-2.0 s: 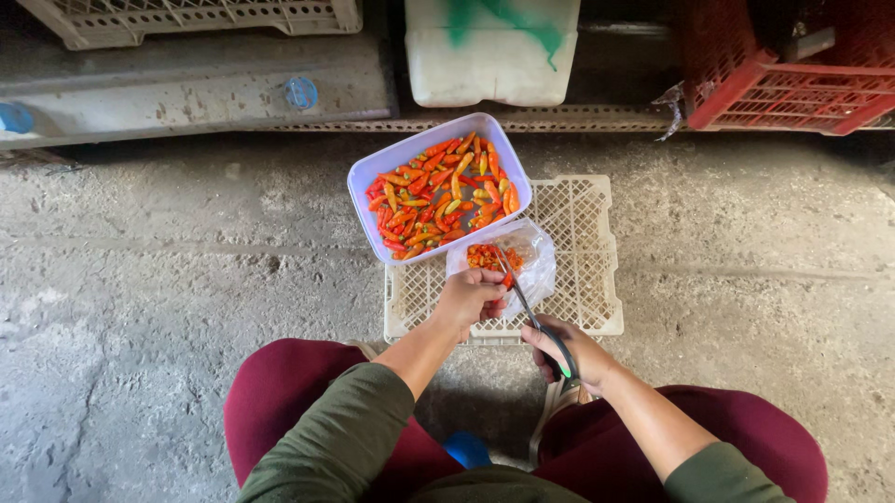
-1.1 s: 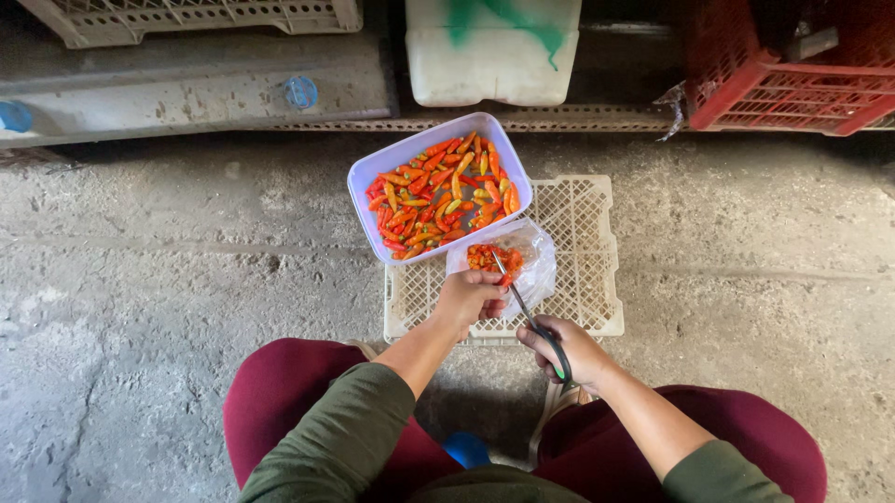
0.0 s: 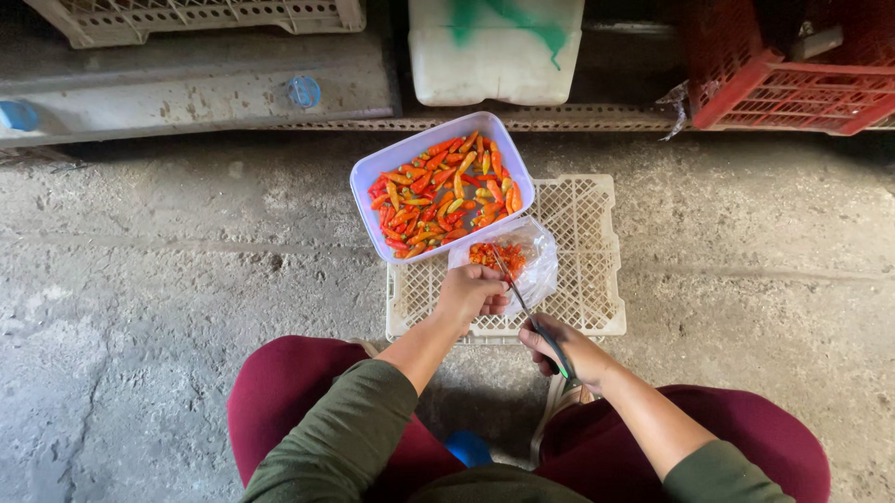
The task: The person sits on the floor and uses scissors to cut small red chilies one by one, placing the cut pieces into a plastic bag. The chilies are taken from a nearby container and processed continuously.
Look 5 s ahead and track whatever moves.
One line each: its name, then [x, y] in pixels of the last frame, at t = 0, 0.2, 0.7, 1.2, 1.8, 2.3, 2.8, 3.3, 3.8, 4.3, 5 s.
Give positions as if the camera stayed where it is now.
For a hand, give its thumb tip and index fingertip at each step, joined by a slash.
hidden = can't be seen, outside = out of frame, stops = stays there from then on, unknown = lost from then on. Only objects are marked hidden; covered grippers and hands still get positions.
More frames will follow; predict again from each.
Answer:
left hand: [503, 286]/[500, 281] [506, 287]/[504, 281] [503, 283]/[500, 282] [503, 279]/[499, 279] [502, 277]/[499, 275] [507, 275]/[505, 275] [496, 263]/[501, 256] [504, 277]/[501, 269] stops
right hand: [519, 331]/[521, 338] [520, 330]/[523, 337] [519, 329]/[519, 334] [520, 331]/[520, 339] [521, 326]/[520, 333] [522, 325]/[521, 331] [524, 326]/[525, 327] [527, 322]/[522, 325] [525, 323]/[533, 314] [524, 324]/[526, 332] [520, 324]/[527, 336]

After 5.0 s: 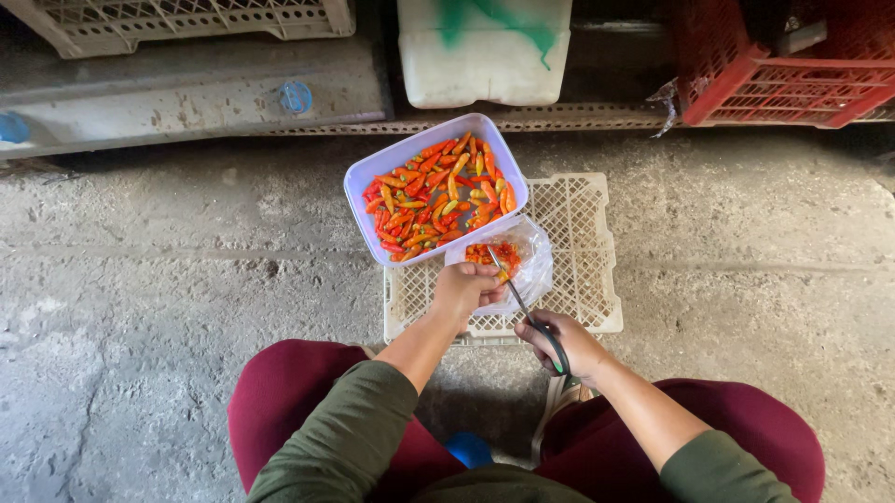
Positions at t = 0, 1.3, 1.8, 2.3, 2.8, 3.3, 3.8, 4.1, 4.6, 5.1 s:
black and green scissors: [530, 319] [526, 318] [524, 318] [525, 318] [525, 318] [525, 318] [532, 307] [543, 312] [549, 312] [550, 311]
left hand: [496, 281]/[495, 274] [494, 278]/[492, 276] [491, 276]/[489, 275] [489, 276]/[489, 273] [491, 278]/[491, 275] [493, 276]/[493, 275] [481, 239]/[479, 251] [457, 207]/[468, 191] [465, 208]/[471, 193] [447, 173]/[441, 165]
right hand: [516, 327]/[523, 339] [511, 324]/[514, 333] [510, 327]/[515, 335] [510, 325]/[514, 334] [511, 328]/[518, 338] [511, 328]/[514, 337] [519, 320]/[524, 327] [528, 323]/[531, 327] [533, 321]/[536, 328] [535, 323]/[538, 327]

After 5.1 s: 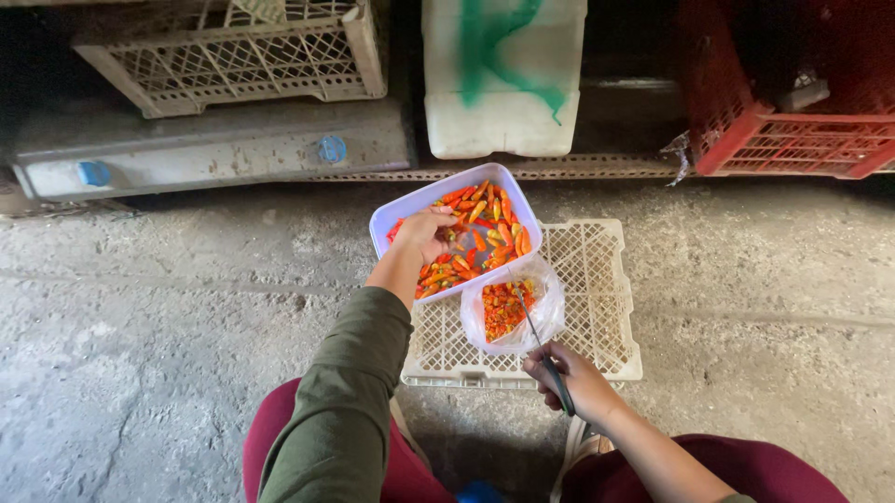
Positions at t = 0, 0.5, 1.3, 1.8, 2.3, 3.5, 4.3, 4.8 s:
black and green scissors: [543, 352] [538, 353] [526, 351] [522, 353] [524, 351] [517, 354] stops
orange chili: hidden [498, 293] [497, 316] [494, 320] stops
left hand: [453, 217]/[448, 210] [489, 290]/[488, 286] [488, 322]/[493, 315] [486, 321]/[489, 317] [486, 323]/[495, 319] [486, 318]/[489, 323] stops
right hand: [526, 363]/[531, 367] [523, 362]/[522, 363] [514, 362]/[520, 371] [509, 359]/[509, 367] [511, 358]/[504, 354] [503, 361]/[502, 367] stops

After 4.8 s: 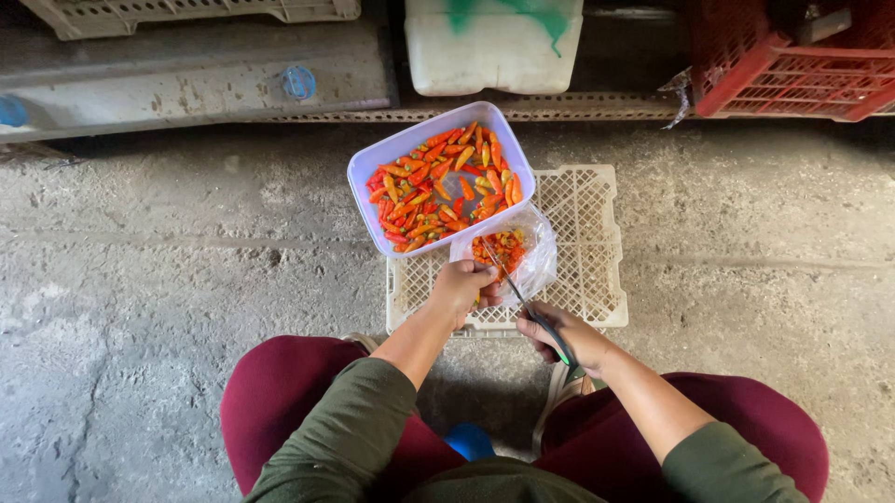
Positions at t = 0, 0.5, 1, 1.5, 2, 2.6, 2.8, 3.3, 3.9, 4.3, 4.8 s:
yellow-orange chili: hidden hidden hidden hidden hidden hidden hidden hidden [489, 258] [502, 271] [502, 269]
left hand: [493, 270]/[494, 275] [493, 266]/[493, 271] [491, 268]/[491, 268] [496, 270]/[493, 268] [490, 266]/[488, 263] [492, 268]/[488, 265] [491, 266]/[489, 264] [496, 266]/[491, 266] [493, 264]/[486, 252] [500, 277]/[503, 275] [495, 276]/[499, 270]

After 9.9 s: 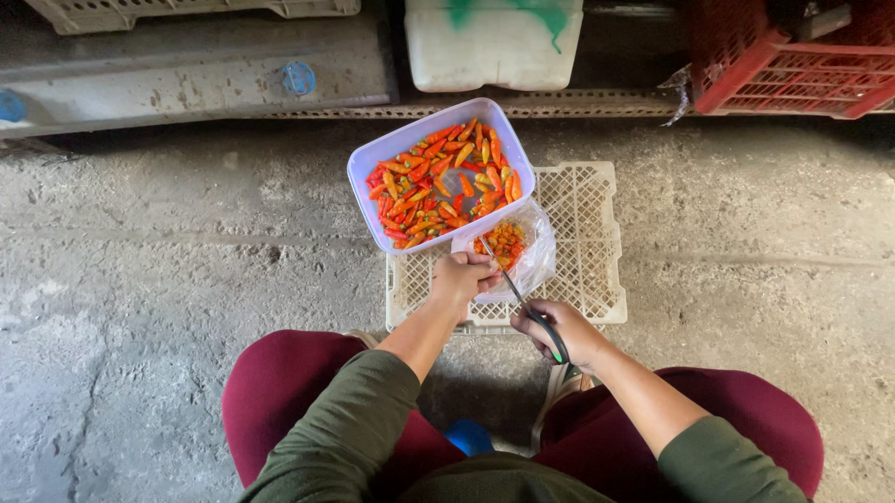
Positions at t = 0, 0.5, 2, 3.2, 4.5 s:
right hand: [512, 320]/[518, 328] [512, 319]/[514, 324] [520, 315]/[518, 310] [522, 312]/[517, 313] [519, 315]/[517, 319]

